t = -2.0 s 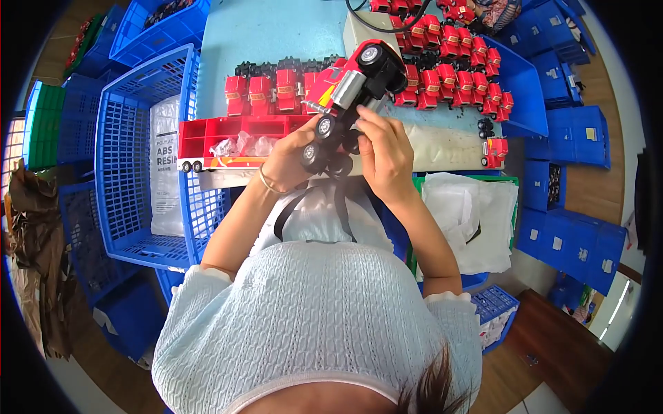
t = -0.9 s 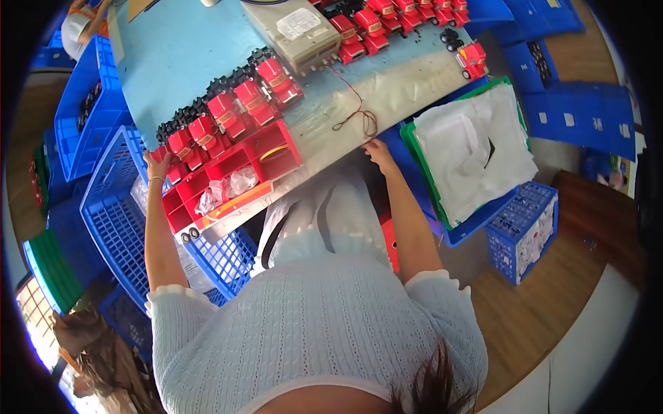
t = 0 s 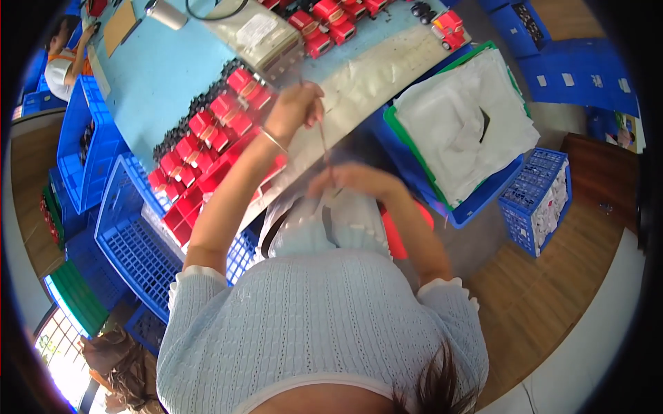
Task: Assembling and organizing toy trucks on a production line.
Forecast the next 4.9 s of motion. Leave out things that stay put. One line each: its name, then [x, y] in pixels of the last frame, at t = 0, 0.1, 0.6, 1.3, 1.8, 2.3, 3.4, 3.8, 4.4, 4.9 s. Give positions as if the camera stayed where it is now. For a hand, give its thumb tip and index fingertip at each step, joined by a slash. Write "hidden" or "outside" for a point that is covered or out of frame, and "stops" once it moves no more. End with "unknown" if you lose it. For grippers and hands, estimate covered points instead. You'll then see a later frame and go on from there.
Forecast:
red toy truck cab: [444, 27] [444, 27] [444, 16] [350, 25] [239, 110] [215, 168] [317, 153] [314, 149] [287, 149] [194, 180]
red and black test lead with yellow-taped plug: [329, 176] [344, 174] [437, 70] outside [216, 161] [215, 270] hidden hidden hidden [177, 228]
long red toy trailer with compartments: [223, 189] [223, 189] [223, 189] [223, 189] [223, 189] [223, 189] [233, 199] [229, 197] [226, 205] [226, 205]
left hand: [314, 88]/[323, 102] [324, 76]/[328, 89] [436, 10]/outside [318, 5]/[345, 12] [202, 141]/[237, 112] [180, 230]/[184, 160] [276, 145]/[255, 122] [275, 145]/[254, 121] [274, 196]/[279, 163] [181, 232]/[206, 195]
right hand: [333, 169]/[319, 177] [339, 180]/[327, 183] [415, 97]/[406, 89] [415, 18]/[413, 2] [242, 137]/[233, 121] [297, 226]/[283, 209] [311, 180]/[302, 170] [310, 177]/[301, 169] [288, 188]/[269, 182] [249, 204]/[223, 208]

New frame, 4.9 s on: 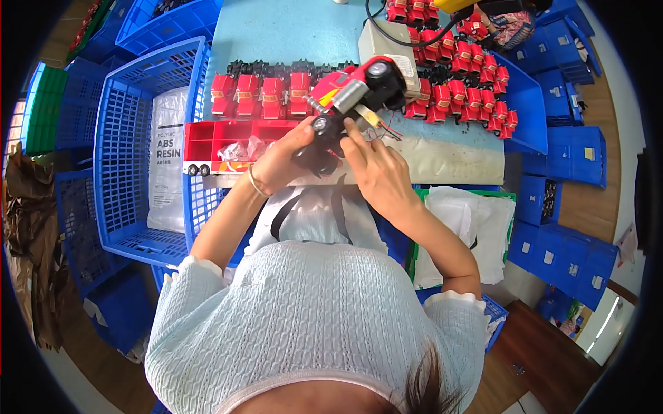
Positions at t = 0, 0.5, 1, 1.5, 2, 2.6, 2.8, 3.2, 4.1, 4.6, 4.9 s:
red toy truck cab: [350, 103] [306, 94] [248, 97] [201, 96] [196, 92] stops
red toy truck cab: [418, 98] [418, 98] [418, 98] [423, 91] [445, 120] [367, 104] [364, 111] [361, 112] [380, 170] [357, 166] [383, 155]
red and black test lead with yellow-taped plug: [369, 116] [392, 125] [370, 105] [434, 86] [471, 130] [414, 121] [408, 123] [397, 151] hidden hidden hidden
long red toy trailer with compartments: [255, 147] [255, 147] [255, 147] [255, 147] [255, 147] [255, 147] [255, 147] [255, 147] [263, 146] [258, 151] [273, 138]
left hand: [308, 121]/[332, 120] [304, 152]/[300, 121] [231, 97]/[226, 83] [210, 82]/[201, 70] [295, 75]/[305, 38] [355, 86]/[376, 99] [350, 97]/[378, 108] [345, 110]/[366, 103] [351, 134]/[350, 113] [337, 143]/[334, 113] [394, 132]/[395, 102]
right hand: [359, 156]/[350, 140] [362, 143]/[372, 112] [350, 118]/[366, 102] [417, 87]/[430, 78] [437, 121]/[465, 123] [408, 129]/[414, 114] [402, 126]/[408, 114] [395, 149]/[410, 132] [364, 181]/[363, 176] [342, 179]/[341, 170] [403, 149]/[410, 127]

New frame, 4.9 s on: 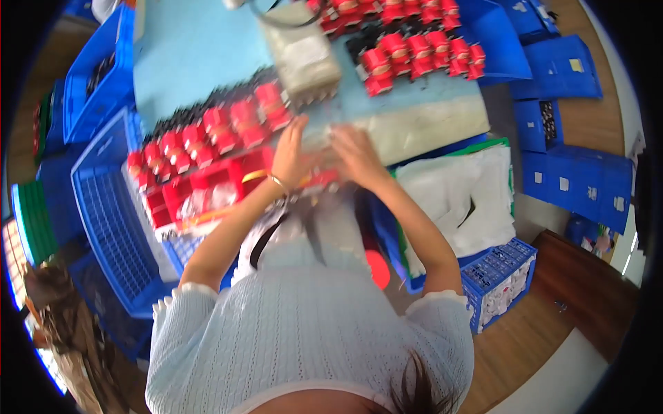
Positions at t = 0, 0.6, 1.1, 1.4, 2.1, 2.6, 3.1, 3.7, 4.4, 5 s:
red toy truck cab: [334, 164] [309, 182] [309, 182] [309, 182] [309, 182] [309, 182] [309, 182] [313, 188] [308, 178] [334, 196]
red toy truck cab: [376, 70] [354, 66] [369, 119] [372, 127] [377, 137] stops
red toy truck cab: [396, 54] [397, 50] [407, 100] [406, 109] [404, 121] stops
red toy truck cab: [420, 55] [416, 51] [429, 101] [428, 109] [428, 121] stops
red toy truck cab: [438, 49] [442, 42] [449, 90] [449, 99] [448, 113] stops
red toy truck cab: [458, 56] [464, 46] [470, 92] [471, 99] [470, 111] [469, 118] stops
red toy truck cab: [476, 61] [477, 51] [481, 95] [482, 103] [483, 118] stops
red toy truck cab: [328, 16] [328, 16] [328, 16] [328, 16] [327, 21] [344, 65] [352, 71] stops
red toy truck cab: [349, 11] [349, 11] [349, 11] [349, 11] [342, 10] [356, 45] [372, 57] stops
red toy truck cab: [368, 1] [368, 1] [368, 1] [368, 1] outside [385, 16] [383, 30] stops
red toy truck cab: [392, 7] [392, 7] [392, 7] [392, 7] [394, 3] [409, 24] [410, 38] stops
red toy truck cab: [411, 4] [411, 4] [411, 4] [411, 4] outside [429, 21] [430, 35] stops
red toy truck cab: [431, 9] [431, 9] [431, 9] [431, 9] [432, 4] [447, 29] [451, 47] stops
red toy truck cab: [450, 15] [450, 15] [450, 15] [450, 15] [447, 6] [466, 45] [472, 65] stops
left hand: [319, 151]/[306, 117] [384, 50]/[369, 48] [396, 107]/[378, 98] [386, 108]/[362, 92] [341, 4]/outside [362, 35]/[354, 23] [380, 78]/[381, 54] [279, 171]/[264, 146] [270, 171]/[256, 145] [282, 210]/[276, 182]
right hand: [340, 162]/[338, 135] [465, 46]/[470, 43] [479, 87]/[482, 80] [482, 90]/[489, 81] outside [465, 35]/[469, 30] [443, 44]/[445, 34] [312, 212]/[285, 176] [297, 207]/[286, 193] [311, 231]/[307, 217]

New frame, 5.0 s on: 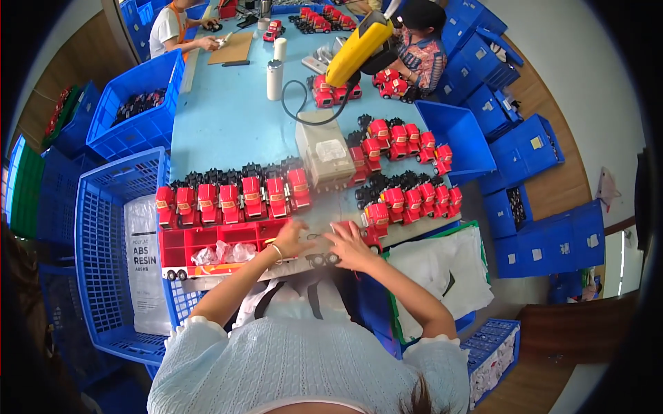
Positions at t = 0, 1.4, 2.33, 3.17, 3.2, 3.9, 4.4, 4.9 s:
red toy truck cab: [350, 241] [312, 195] [298, 166] [293, 137] stops
red toy truck cab: [375, 218] [375, 218] [381, 208] [378, 224] [374, 226] [294, 202] [307, 195] [311, 206]
red and black test lead with yellow-taped plug: hidden [333, 214] [385, 192] [405, 216] [400, 217] [319, 229] [326, 226] [337, 239]
left hand: [312, 244]/[307, 223] [281, 247]/[301, 221] [283, 151]/[277, 148] [350, 182]/[356, 153] [358, 204]/[371, 175] [267, 209]/[294, 211] [279, 212]/[304, 208] [300, 219]/[305, 195]
right hand: [335, 263]/[334, 250] [331, 247]/[325, 230] [360, 201]/[379, 185] [389, 226]/[404, 217] [384, 229]/[398, 219] [314, 237]/[314, 221] [318, 228]/[327, 214] [320, 286]/[306, 272]

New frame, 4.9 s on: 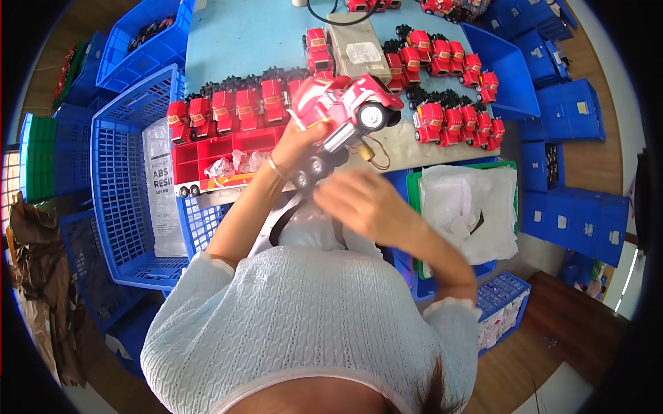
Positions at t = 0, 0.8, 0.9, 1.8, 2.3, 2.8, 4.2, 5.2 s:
red toy truck cab: [337, 119] [354, 165] [351, 164] [375, 142] [320, 106] [307, 97] [301, 46] [291, 56]
red toy truck cab: [429, 121] [429, 121] [429, 121] [429, 121] [429, 121] [429, 121] [434, 113] [334, 106]
red and black test lead with yellow-taped plug: [365, 151] hidden hidden hidden [338, 113] [330, 111] [450, 96] [375, 111]
left hand: [320, 121]/[328, 98] [321, 141]/[316, 113] [322, 140]/[316, 112] [345, 171]/[347, 150] [279, 129]/[308, 129] [275, 145]/[300, 127] [312, 39]/[292, 32] [310, 91]/[342, 100]
right hand: [337, 207]/[322, 188] [338, 177]/[336, 173] [335, 175]/[333, 169] [359, 165]/[354, 154] [343, 158]/[334, 150] [339, 154]/[343, 141] [432, 99]/[446, 91] [362, 119]/[369, 104]

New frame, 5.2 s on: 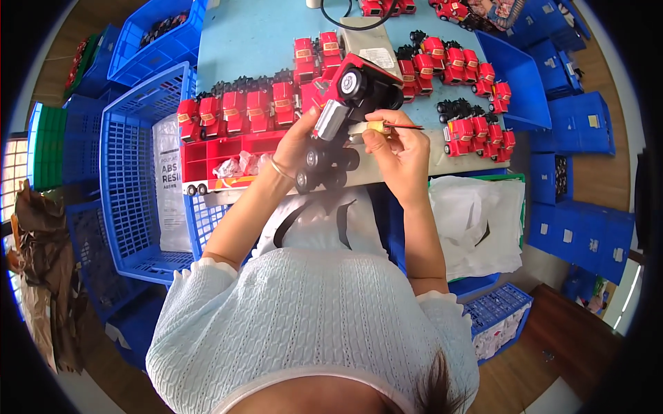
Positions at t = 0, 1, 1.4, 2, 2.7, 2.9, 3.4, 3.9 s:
red toy truck cab: [338, 116] [339, 131] [365, 157] [353, 165] [382, 157] [333, 121] [309, 107] [309, 106]
red and black test lead with yellow-taped plug: [374, 127] [364, 161] hidden hidden hidden hidden [331, 119] [385, 155]
left hand: [311, 104]/[344, 113] [313, 124]/[326, 96] [347, 126]/[355, 119] [327, 147]/[319, 116] [340, 174]/[344, 146] [316, 154]/[337, 149] [270, 148]/[308, 136] [305, 188]/[308, 138]
right hand: [361, 135]/[369, 119] [326, 214]/[318, 201] [348, 176]/[346, 171] [340, 185]/[336, 175] [362, 185]/[359, 171] [347, 161]/[341, 150] [333, 163]/[322, 152] [364, 174]/[371, 134]

